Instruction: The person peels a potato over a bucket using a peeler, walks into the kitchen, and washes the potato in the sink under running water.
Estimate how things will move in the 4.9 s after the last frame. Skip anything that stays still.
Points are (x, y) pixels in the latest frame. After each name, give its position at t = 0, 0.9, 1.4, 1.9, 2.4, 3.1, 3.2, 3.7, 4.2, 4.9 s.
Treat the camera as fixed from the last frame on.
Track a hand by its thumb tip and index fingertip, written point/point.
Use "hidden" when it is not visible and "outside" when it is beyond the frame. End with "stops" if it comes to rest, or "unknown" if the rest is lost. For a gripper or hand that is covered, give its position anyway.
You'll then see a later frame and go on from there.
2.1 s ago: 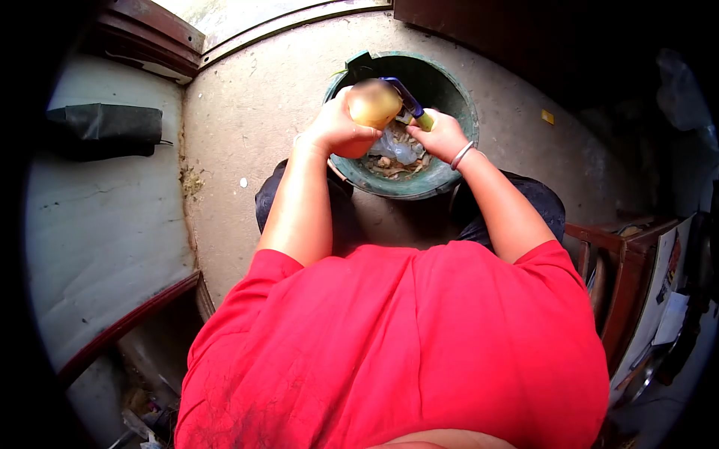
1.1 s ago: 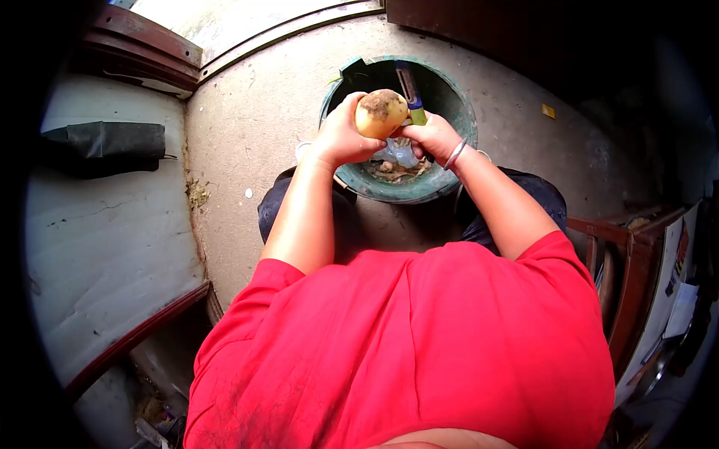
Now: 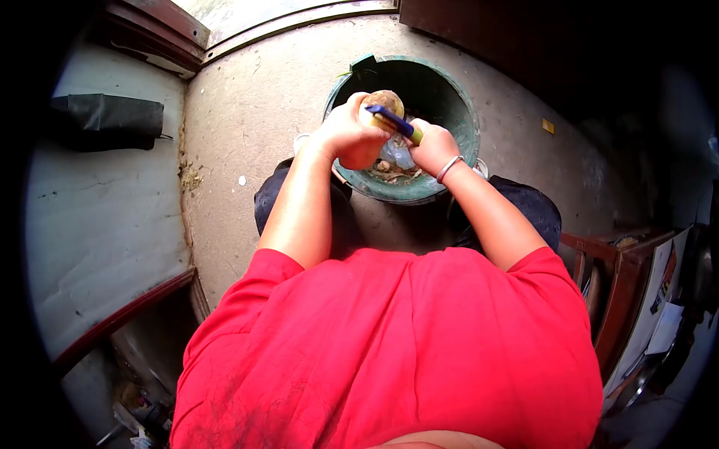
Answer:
yellow potato: (381, 111) (385, 118) (390, 118) (394, 118) (383, 108) (382, 116) (384, 112) (381, 115) (381, 116) (385, 110)
blue and green peeler: (403, 127) (430, 109) (422, 125) (425, 109) (415, 112) (407, 122) (395, 130) (415, 114) (429, 111) (422, 109)
right hand: (407, 139)/(411, 134) (424, 128)/(431, 124) (413, 144)/(420, 146) (402, 132)/(400, 127) (396, 134)/(393, 122) (404, 136)/(410, 129) (404, 143)/(406, 135) (412, 131)/(420, 127) (427, 130)/(431, 127) (411, 128)/(416, 125)

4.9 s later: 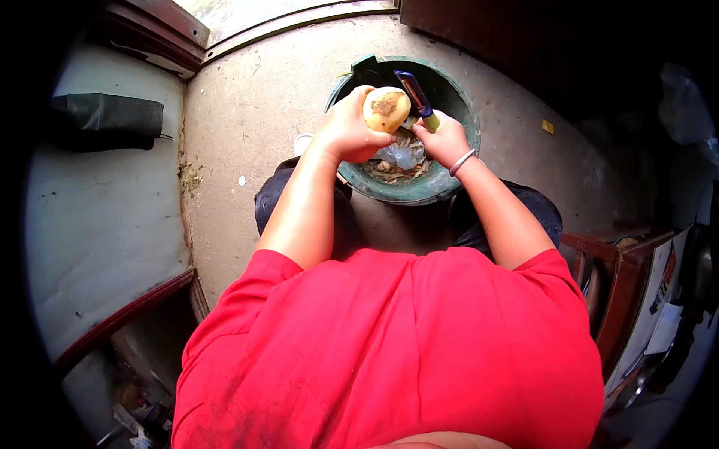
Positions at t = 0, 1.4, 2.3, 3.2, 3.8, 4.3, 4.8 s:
yellow potato: (386, 110) (385, 113) (395, 102) (372, 96) (374, 102) (380, 110) (386, 112)
blue and green peeler: (424, 109) (441, 98) (439, 94) (393, 119) (414, 103) (408, 111) (423, 111)
left hand: (388, 137)/(375, 94) (380, 137)/(361, 95) (401, 133)/(378, 79) (384, 126)/(353, 82) (383, 129)/(353, 83) (383, 137)/(362, 87) (389, 141)/(370, 90)
right hand: (412, 128)/(418, 125) (429, 119)/(442, 119) (423, 102)/(407, 100) (394, 135)/(405, 130) (408, 119)/(417, 116) (409, 128)/(414, 126) (414, 132)/(422, 132)

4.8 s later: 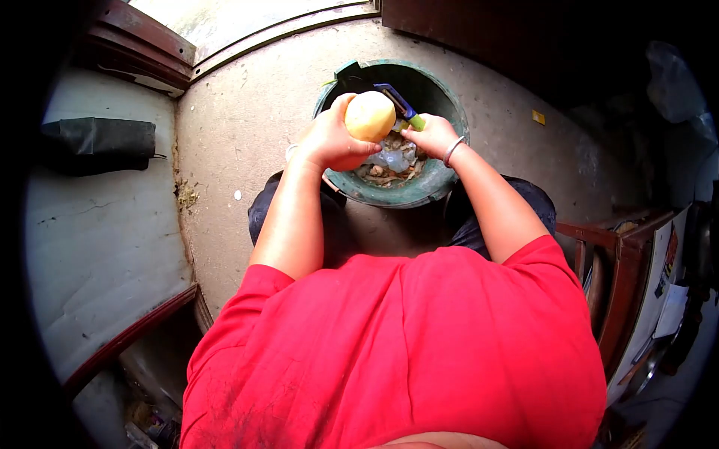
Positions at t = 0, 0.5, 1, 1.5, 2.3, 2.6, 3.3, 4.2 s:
yellow potato: (370, 118) (365, 121) (367, 123) (361, 125) (352, 126) (347, 128) (353, 126) (353, 129)
blue and green peeler: (408, 113) (459, 88) (441, 142) (436, 143) (470, 141) (460, 144) (440, 152) (447, 153)
left hand: (375, 147)/(352, 97) (371, 150)/(350, 100) (371, 150)/(356, 104) (364, 151)/(353, 108) (361, 155)/(342, 110) (356, 156)/(335, 111) (356, 151)/(346, 109) (357, 154)/(346, 112)
right hand: (401, 135)/(409, 135) (457, 109)/(470, 93) (460, 167)/(460, 160) (438, 174)/(446, 165) (455, 159)/(465, 162) (450, 164)/(459, 162) (444, 176)/(447, 167) (443, 180)/(456, 151)

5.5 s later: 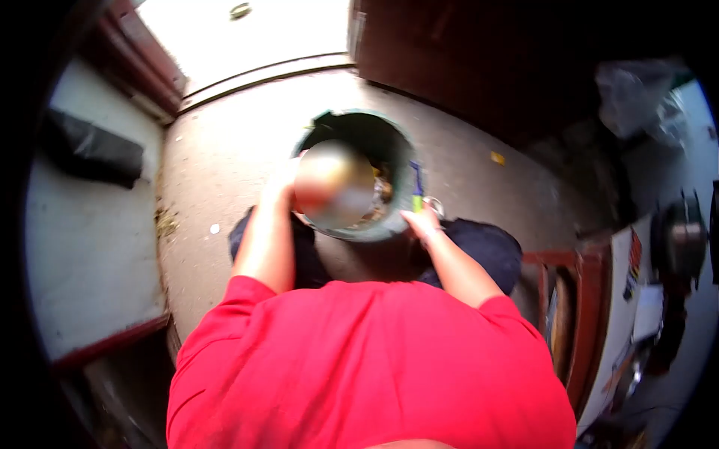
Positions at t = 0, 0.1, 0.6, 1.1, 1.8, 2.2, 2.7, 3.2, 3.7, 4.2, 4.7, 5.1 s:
yellow potato: (322, 175) (329, 170) (325, 172) (322, 177) (320, 176) (309, 175) (296, 154) (250, 144) (270, 173) (152, 180) (86, 164) (83, 80)
blue and green peeler: (418, 192) (418, 192) (416, 191) (410, 187) (406, 182) (409, 173) (421, 171) (431, 152) (423, 152) (455, 132) (469, 81) (381, 25)
green bucket: (356, 175) (356, 175) (356, 175) (356, 175) (352, 170) (349, 165) (353, 166) (356, 152) (353, 143) (381, 126) (379, 87) (321, 59)
left hand: (331, 193)/(314, 152) (332, 194)/(317, 155) (331, 196)/(316, 160) (327, 201)/(308, 163) (330, 204)/(307, 158) (319, 200)/(296, 157) (313, 177)/(282, 140) (268, 151)/(234, 140) (287, 185)/(254, 173) (152, 199)/(151, 171) (82, 178)/(88, 164) (78, 81)/(83, 87)
right hand: (400, 214)/(410, 208) (400, 213)/(410, 206) (401, 213)/(413, 207) (395, 211)/(406, 201) (390, 207)/(402, 198) (392, 196)/(401, 189) (400, 195)/(405, 188) (410, 173)/(412, 164) (402, 169)/(409, 163) (411, 138)/(425, 148) (426, 91)/(449, 102) (347, 36)/(366, 46)

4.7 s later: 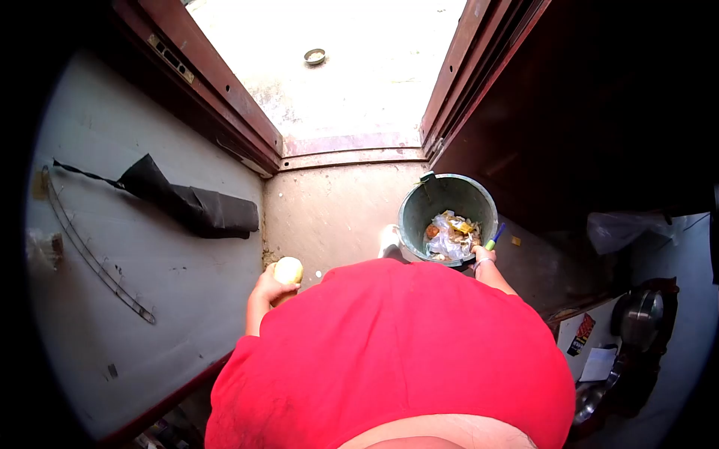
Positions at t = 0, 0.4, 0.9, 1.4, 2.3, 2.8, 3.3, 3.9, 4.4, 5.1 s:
yellow potato: (288, 272) (270, 219) (259, 159) (273, 111) (327, 73) (326, 57) (290, 84) (267, 259) (308, 298) (321, 332)
blue and green peeler: (494, 239) (455, 185) (406, 99) (399, 65) (433, 70) (402, 70) (381, 64) (282, 134) hidden hidden
green bucket: (447, 221) (412, 183) (365, 120) (362, 85) (423, 78) (417, 77) (417, 77) hidden hidden hidden
left hand: (298, 286)/(279, 266) (280, 232)/(263, 217) (266, 168)/(253, 163) (277, 112)/(268, 113) (338, 67)/(317, 78) (336, 52)/(317, 62) (300, 81)/(281, 90) (277, 246)/(264, 272) (301, 283)/(301, 310) (317, 318)/(335, 341)
right hand: (471, 248)/(482, 247) (435, 196)/(444, 199) (392, 113)/(403, 111) (384, 74)/(393, 76) (424, 74)/(426, 76) (403, 75)/(404, 76) (388, 72)/(387, 72) (299, 126)/(299, 125) (253, 173)/(255, 170) (235, 294)/(234, 290)

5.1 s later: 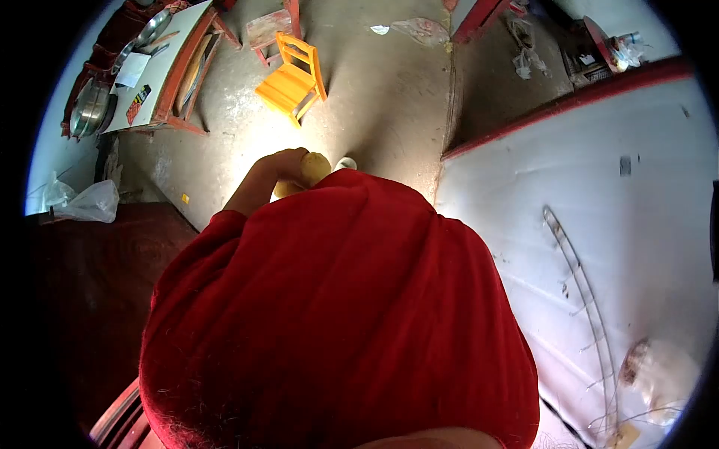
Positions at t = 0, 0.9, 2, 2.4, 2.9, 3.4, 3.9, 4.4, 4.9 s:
blue and green peeler: hidden hidden hidden (537, 134) (573, 166) (602, 210) (659, 289) hidden hidden
right hand: (441, 216)/(444, 219) (466, 125)/(467, 136) (489, 120)/(479, 133) (538, 130)/(529, 140) (572, 160)/(564, 161) (604, 201)/(595, 211) (657, 283)/(656, 291) unknown

